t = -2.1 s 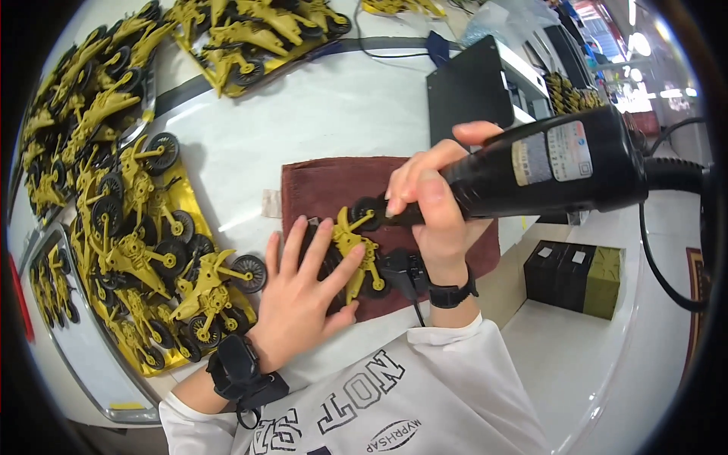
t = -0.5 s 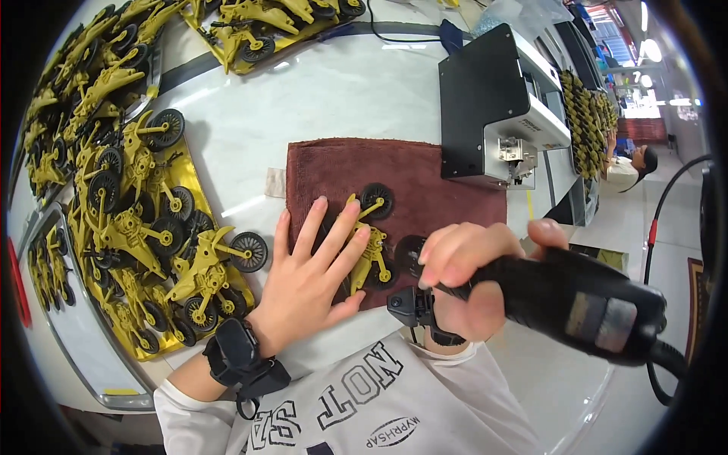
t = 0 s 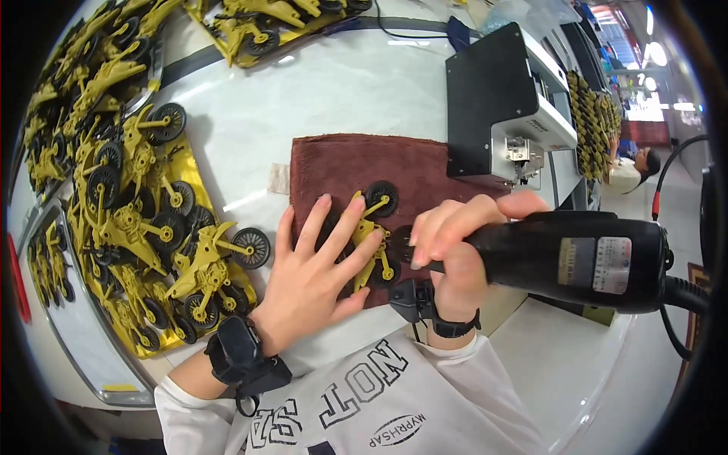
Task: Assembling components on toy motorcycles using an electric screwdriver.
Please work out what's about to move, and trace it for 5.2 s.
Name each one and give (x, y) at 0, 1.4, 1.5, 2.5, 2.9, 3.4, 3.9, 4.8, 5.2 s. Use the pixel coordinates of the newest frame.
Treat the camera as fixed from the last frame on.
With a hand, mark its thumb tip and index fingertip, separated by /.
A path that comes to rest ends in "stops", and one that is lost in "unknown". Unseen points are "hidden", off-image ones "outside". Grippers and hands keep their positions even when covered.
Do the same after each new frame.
black electric screwdriver: (546, 256) (526, 334) (524, 337) (535, 319) (561, 316) (549, 259) (555, 281) (543, 277) (539, 275)
yellow toy motorcycle: (369, 239) (364, 241) (364, 241) (372, 239) (400, 252) (68, 329) stops
yellow toy motorcycle: (207, 264) (207, 264) (207, 264) (207, 264) (207, 264) (207, 264) (226, 261) (353, 228) (354, 238)
left hand: (357, 290)/(375, 236) (357, 291)/(374, 236) (357, 291)/(374, 236) (360, 291)/(383, 239) (362, 304)/(389, 271) (76, 344)/(47, 328) (235, 303)/(244, 240) (357, 296)/(369, 204) (342, 287)/(365, 210)
right hand: (442, 246)/(510, 186) (529, 397)/(554, 270) (527, 398)/(552, 272) (539, 378)/(569, 257) (596, 351)/(610, 267) (596, 283)/(578, 195) (589, 305)/(582, 225) (573, 299)/(561, 228) (570, 298)/(557, 224)

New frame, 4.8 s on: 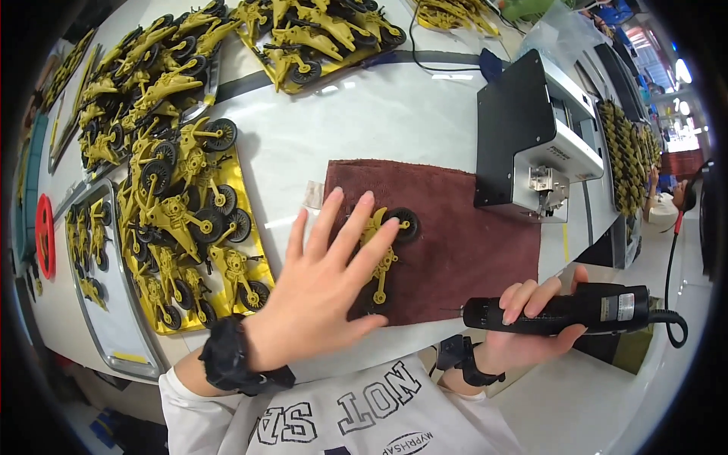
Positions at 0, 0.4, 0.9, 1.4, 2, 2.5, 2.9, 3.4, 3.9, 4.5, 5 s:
black electric screwdriver: (560, 312) (555, 308) (554, 309) (591, 317) (643, 205) (553, 325) (534, 279) (480, 255) (541, 328) (577, 313) (594, 318)
yellow toy motorcycle: (379, 248) (380, 258) (393, 257) (393, 254) (390, 254) (393, 250) (396, 250) (396, 251) (406, 261) (391, 257) (391, 257)
left hand: (374, 312)/(393, 224) (362, 302)/(390, 231) (379, 302)/(392, 230) (375, 309)/(382, 229) (373, 303)/(380, 253) (377, 302)/(390, 261) (383, 305)/(392, 266) (381, 305)/(395, 262) (385, 308)/(407, 266) (368, 316)/(359, 217) (368, 317)/(367, 210)
right hand: (588, 336)/(583, 262) (584, 335)/(579, 257) (586, 335)/(578, 257) (621, 350)/(630, 274) (671, 203)/(655, 166) (556, 418)/(608, 249) (557, 375)/(563, 166) (433, 312)/(456, 164) (540, 412)/(584, 225) (608, 361)/(616, 255) (621, 356)/(630, 269)

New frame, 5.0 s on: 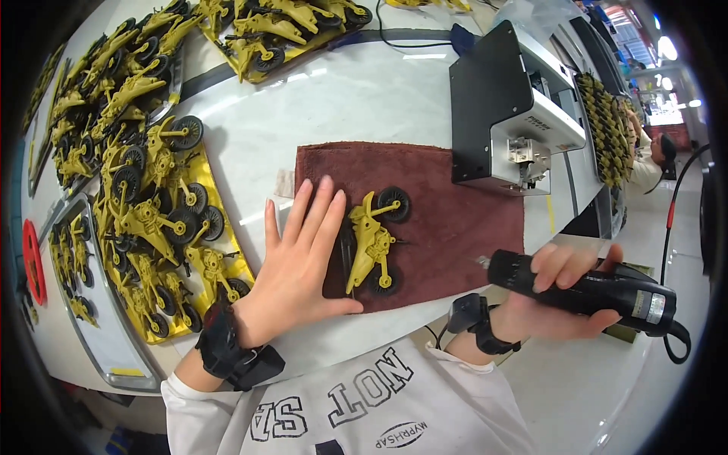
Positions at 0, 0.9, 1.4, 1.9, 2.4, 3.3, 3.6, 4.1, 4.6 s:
black electric screwdriver: (586, 290) (572, 313) (524, 267) (532, 280) (512, 255) (625, 202) (505, 359) (467, 360) (552, 356)
left hand: (351, 304)/(338, 195) (362, 298)/(377, 241) (364, 291)/(374, 243) (355, 292)/(373, 240) (356, 290)/(368, 236) (353, 290)/(374, 247) stops
right hand: (617, 328)/(620, 238) (599, 368)/(615, 244) (520, 326)/(542, 180) (533, 379)/(567, 192) (489, 308)/(527, 182) (657, 216)/(633, 164) (486, 442)/(546, 300) (385, 400)/(442, 294) (556, 402)/(605, 268)

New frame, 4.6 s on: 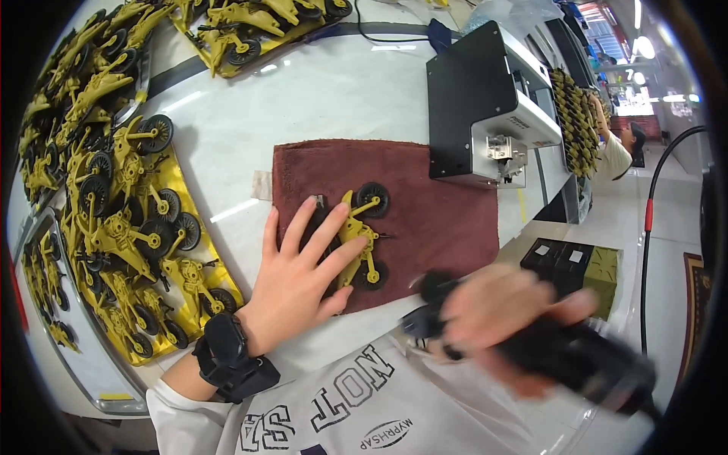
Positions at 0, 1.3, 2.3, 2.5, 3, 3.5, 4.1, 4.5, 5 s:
black electric screwdriver: (544, 341) (507, 336) (536, 246) (577, 264) (605, 176) (555, 235) (514, 176) (535, 210) (559, 248)
yellow toy motorcycle: (356, 237) (354, 239) (355, 239) (358, 239) (354, 245) (350, 242) (352, 245) (344, 241) (284, 322)
left hand: (336, 288)/(354, 242) (339, 290)/(356, 245) (340, 285)/(360, 243) (334, 286)/(354, 239) (335, 282)/(363, 218) (331, 293)/(358, 233) (336, 296)/(361, 236) (330, 288)/(357, 228) (277, 361)/(252, 294)
right hand: (551, 380)/(588, 263) (473, 398)/(541, 289) (555, 282)/(517, 171) (603, 303)/(603, 196) (615, 163)/(605, 141) (567, 279)/(566, 152) (479, 193)/(474, 114) (557, 275)/(546, 132) (612, 266)/(592, 229)

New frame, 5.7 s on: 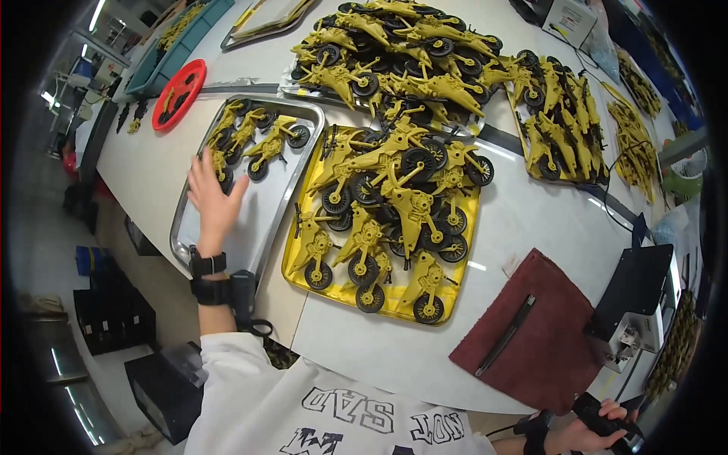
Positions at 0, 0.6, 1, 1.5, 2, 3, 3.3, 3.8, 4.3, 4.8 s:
black electric screwdriver: (603, 421) (606, 413) (605, 407) (605, 406) (606, 404) (610, 406) (608, 406) (607, 416) (609, 409) (608, 409)
yellow toy motorcycle: (218, 166) (218, 166) (218, 166) (218, 166) (205, 176) (199, 182) (195, 174) (227, 121) hidden hidden
yellow toy motorcycle: (212, 182) (208, 180) (206, 175) (206, 181) (209, 184) (192, 192) (187, 184) (213, 127) (220, 127) (148, 187)
left hand: (241, 183)/(213, 148) (228, 198)/(198, 170) (223, 201)/(208, 168) (229, 208)/(207, 177) (236, 204)/(206, 180) (208, 199)/(178, 169) (203, 193)/(175, 158) (221, 137)/(211, 98) (246, 149)/(249, 98) (193, 186)/(188, 181)
right hand: (630, 432)/(635, 410) (633, 416)/(629, 402) (633, 411)/(623, 400) (633, 410)/(622, 396) (633, 409)/(619, 396) (632, 401)/(618, 395) (631, 401)/(614, 394) (627, 410)/(610, 405) (630, 405)/(613, 399) (631, 406)/(612, 400)

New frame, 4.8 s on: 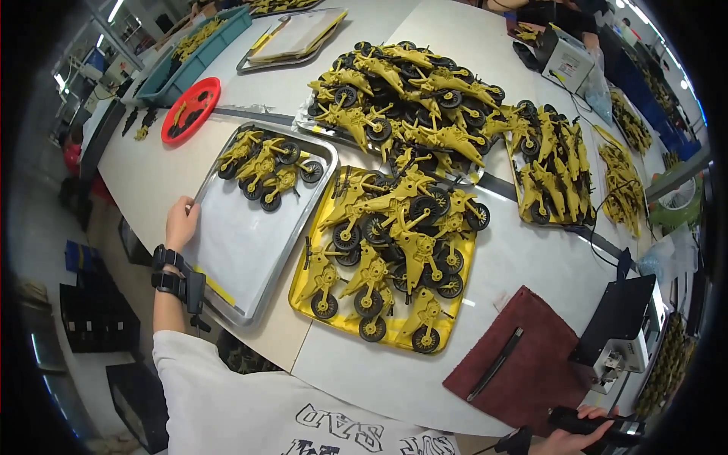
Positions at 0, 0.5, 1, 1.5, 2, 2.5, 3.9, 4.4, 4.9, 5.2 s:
black electric screwdriver: (594, 425) (596, 419) (598, 410) (595, 409) (578, 437) (582, 434) (582, 437) (584, 436) hidden (639, 408)
yellow toy motorcycle: (416, 250) (416, 250) (416, 250) (416, 250) (416, 250) (412, 249) (509, 367) (508, 369) (499, 368) (501, 368)
silver metal tray: (257, 223) (238, 237) (223, 234) (231, 233) stops
left hand: (196, 204)/(191, 198) (181, 243)/(176, 245) (180, 276)/(163, 258) (196, 276)/(166, 249) (408, 261)/(434, 196) (401, 278)/(437, 212) (472, 388)/(525, 349) (471, 391)/(523, 352) (465, 393)/(509, 358) (470, 393)/(508, 363)
right hand: (616, 420)/(597, 417) (616, 415)/(596, 408) (613, 403)/(617, 385) (613, 404)/(620, 385) (585, 422)/(601, 414) (580, 423)/(601, 413) (585, 430)/(601, 417) (587, 430)/(604, 416) unknown

